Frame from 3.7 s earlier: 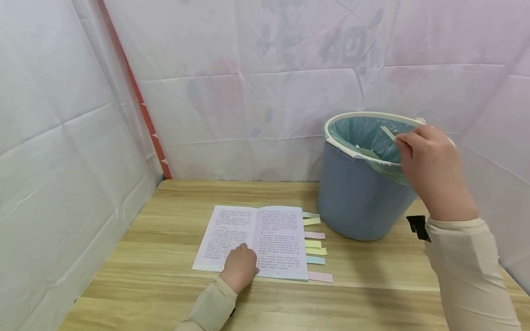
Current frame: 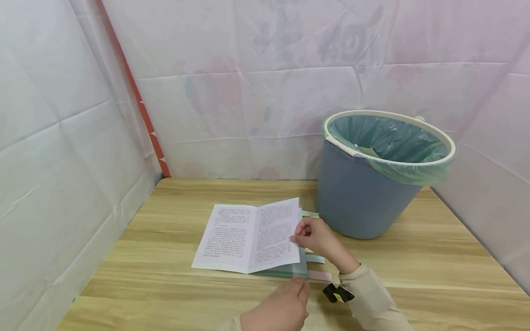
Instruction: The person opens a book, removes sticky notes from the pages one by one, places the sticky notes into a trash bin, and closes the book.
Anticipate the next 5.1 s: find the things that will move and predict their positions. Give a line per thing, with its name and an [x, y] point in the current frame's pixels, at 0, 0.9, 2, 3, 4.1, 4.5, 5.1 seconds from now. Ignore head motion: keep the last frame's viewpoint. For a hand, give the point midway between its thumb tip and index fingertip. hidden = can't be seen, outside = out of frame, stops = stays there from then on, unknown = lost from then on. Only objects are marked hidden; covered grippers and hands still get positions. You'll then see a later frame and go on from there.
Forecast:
pale gray-green square sticky note: hidden [274, 251] [274, 251] [271, 241] [279, 233] [284, 228] [299, 213]
right hand: [303, 240] [303, 273] [300, 272] [290, 248] [302, 236] [306, 230] [315, 220]

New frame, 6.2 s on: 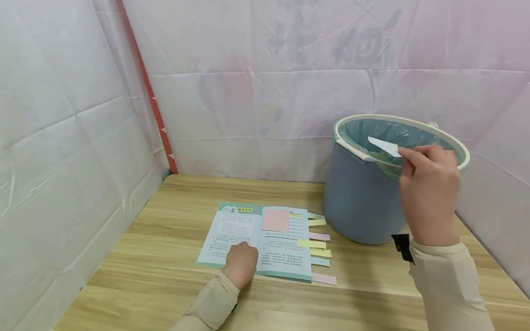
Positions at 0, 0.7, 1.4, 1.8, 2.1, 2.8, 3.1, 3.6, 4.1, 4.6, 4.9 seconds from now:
pale gray-green square sticky note: [386, 147] [397, 160] [397, 160] [397, 160] [397, 160] [397, 160] [397, 160] [397, 160] [397, 160] [397, 160] hidden
pink square sticky note: [276, 221] [276, 221] [270, 217] [270, 217] [270, 214] [275, 209] [279, 204] [283, 201] [288, 194] [309, 158] [380, 124]
right hand: [419, 151] [330, 194] [289, 229] [283, 228] [285, 225] [297, 215] [301, 211] [305, 208] [309, 202] [335, 162] [410, 125]

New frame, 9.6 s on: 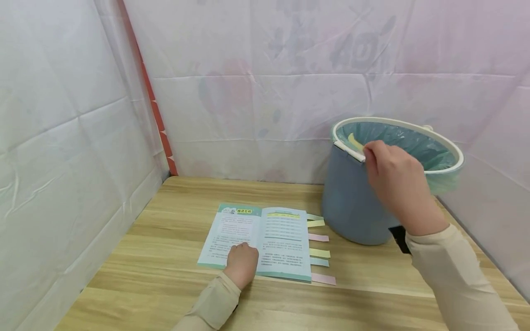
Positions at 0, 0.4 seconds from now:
yellow sticky strip: [357, 143] [378, 138]
right hand: [379, 152] [402, 144]

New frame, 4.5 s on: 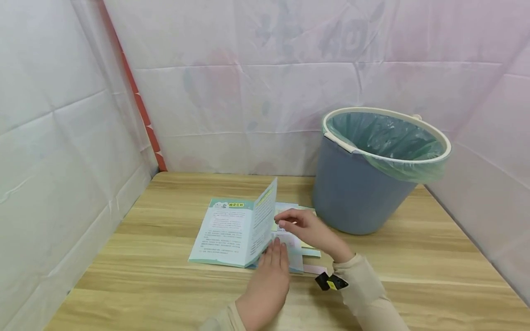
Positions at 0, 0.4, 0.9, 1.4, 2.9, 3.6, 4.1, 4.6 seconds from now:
pale gray-green square sticky note: hidden [275, 249] [275, 249] [275, 249] [273, 236] [284, 228] [297, 218] [307, 186]
left hand: [292, 263] [280, 258] [258, 251] [253, 259] [256, 264] stops
right hand: [286, 225] [292, 259] [294, 264] [292, 261] [294, 239] [304, 229] [316, 223] [333, 192]

